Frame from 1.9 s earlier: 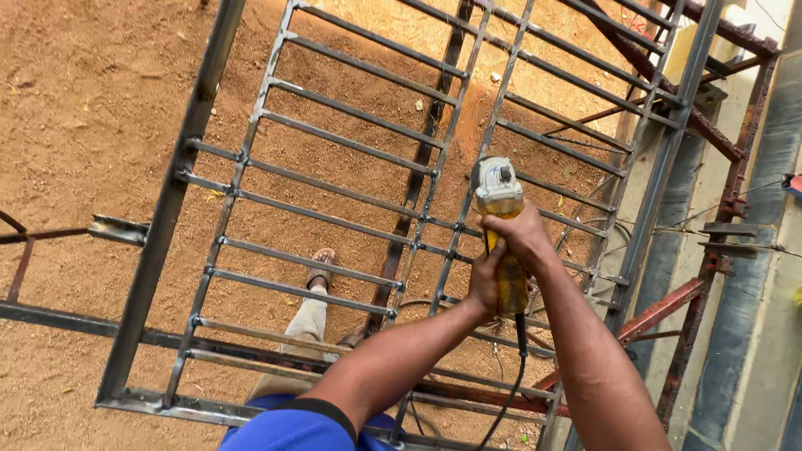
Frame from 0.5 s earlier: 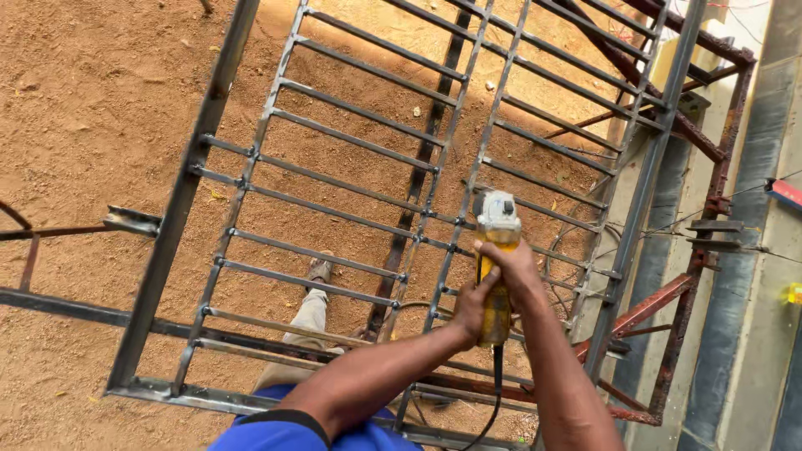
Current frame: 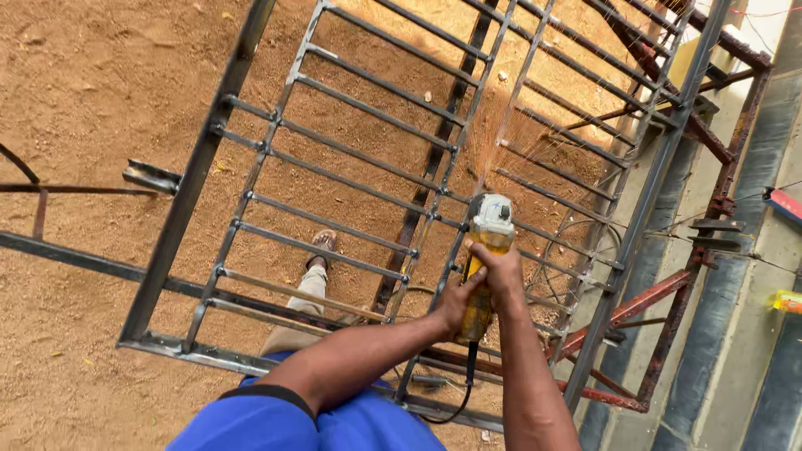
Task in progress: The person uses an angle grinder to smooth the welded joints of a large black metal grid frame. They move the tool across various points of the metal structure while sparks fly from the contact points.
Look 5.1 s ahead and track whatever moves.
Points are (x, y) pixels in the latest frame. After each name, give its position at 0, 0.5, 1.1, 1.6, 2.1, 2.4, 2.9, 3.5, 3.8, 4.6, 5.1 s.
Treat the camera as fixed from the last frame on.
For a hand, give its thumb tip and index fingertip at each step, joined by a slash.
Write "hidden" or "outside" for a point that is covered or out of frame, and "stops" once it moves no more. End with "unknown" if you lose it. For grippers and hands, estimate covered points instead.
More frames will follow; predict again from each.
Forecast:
yellow corded angle grinder: (484, 264) (482, 271) (489, 264) (493, 275) (492, 270) (481, 261) (498, 267) (496, 285) (501, 250) (500, 256) (499, 267)
left hand: (481, 274)/(489, 291) (478, 275)/(489, 293) (487, 272)/(498, 292) (492, 280)/(502, 296) (491, 274)/(500, 291) (481, 268)/(495, 282) (492, 265)/(515, 275) (493, 275)/(514, 285) (494, 260)/(512, 272) stops
right hand: (472, 247)/(477, 241) (468, 251)/(474, 249) (478, 248)/(482, 250) (482, 254)/(486, 253) (479, 250)/(488, 246) (470, 247)/(484, 232) (481, 244)/(492, 237) (476, 267)/(483, 247) (483, 247)/(493, 238) (483, 243)/(488, 233) (480, 250)/(486, 237)

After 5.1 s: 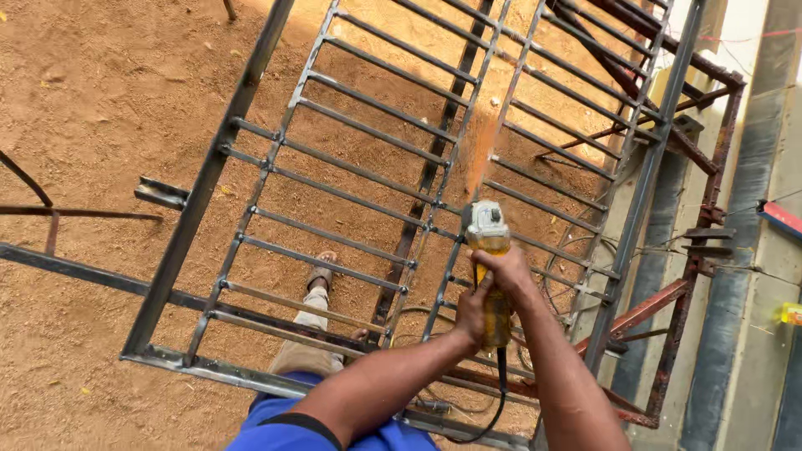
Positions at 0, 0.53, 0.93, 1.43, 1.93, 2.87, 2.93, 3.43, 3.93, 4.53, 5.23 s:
yellow corded angle grinder: (491, 271) (487, 276) (488, 255) (493, 254) (493, 265) (580, 434) (581, 444) (566, 442) (478, 303) (478, 276) (482, 231)
left hand: (489, 265)/(504, 279) (486, 271)/(503, 286) (483, 265)/(501, 282) (491, 264)/(501, 285) (493, 270)/(500, 283) outside/(486, 446) outside outside (477, 305)/(481, 326) (479, 271)/(487, 286) (480, 234)/(497, 254)
right hand: (473, 254)/(479, 243) (470, 251)/(478, 242) (473, 245)/(482, 238) (481, 242)/(487, 237) (475, 249)/(480, 243) (612, 435)/(581, 386) (609, 440)/(578, 389) (586, 432)/(561, 386) (480, 279)/(477, 276) (469, 250)/(473, 244) (467, 213)/(475, 209)

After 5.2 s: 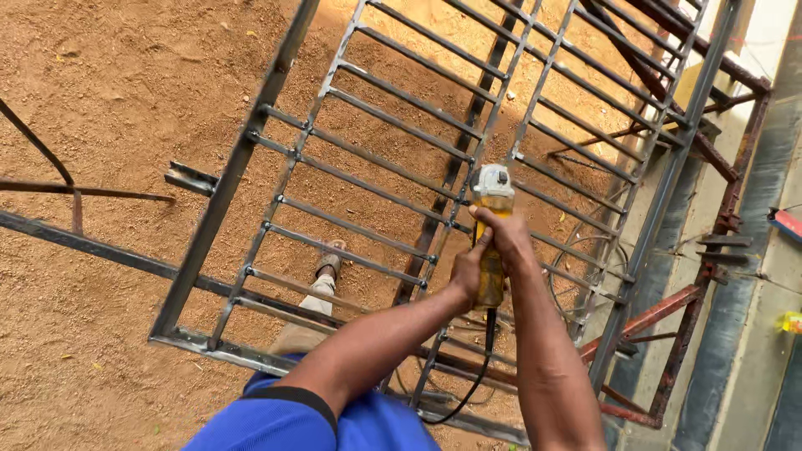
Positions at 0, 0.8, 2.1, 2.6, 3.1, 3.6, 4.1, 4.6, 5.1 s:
yellow corded angle grinder: (491, 233) (495, 213) (498, 214) (498, 213) (500, 215) (502, 215) (510, 221) stops
left hand: (489, 235)/(505, 257) (489, 222)/(507, 238) (492, 218)/(511, 236) (492, 216)/(513, 232) (493, 216)/(515, 236) (495, 214)/(513, 229) (504, 236)/(520, 256) (509, 220)/(527, 225) (509, 217)/(532, 226)
right hand: (477, 213)/(485, 209) (482, 202)/(487, 193) (480, 199)/(489, 193) (482, 199)/(486, 196) (482, 199)/(488, 191) (485, 198)/(492, 191) (497, 209)/(504, 205) (493, 203)/(501, 192) (495, 203)/(502, 192)

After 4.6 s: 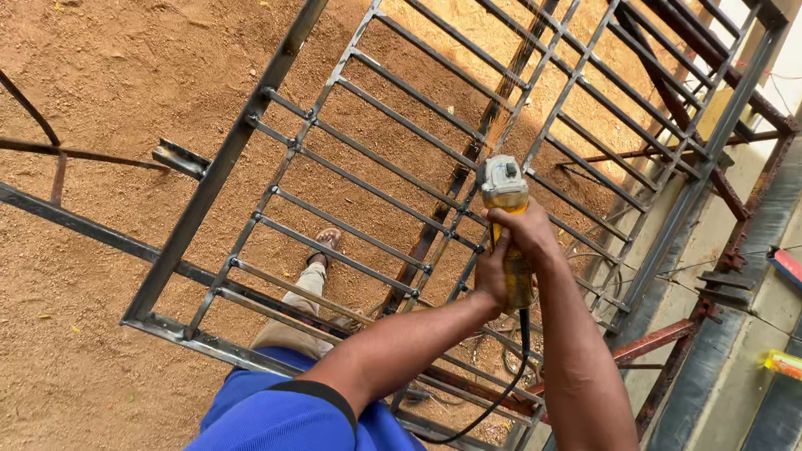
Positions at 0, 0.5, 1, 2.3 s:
left hand: (503, 233)/(522, 240) (505, 230)/(526, 241) (508, 236)/(525, 247) (508, 251)/(521, 256)
right hand: (489, 214)/(499, 203) (492, 213)/(500, 204) (493, 222)/(502, 210) (494, 231)/(499, 220)

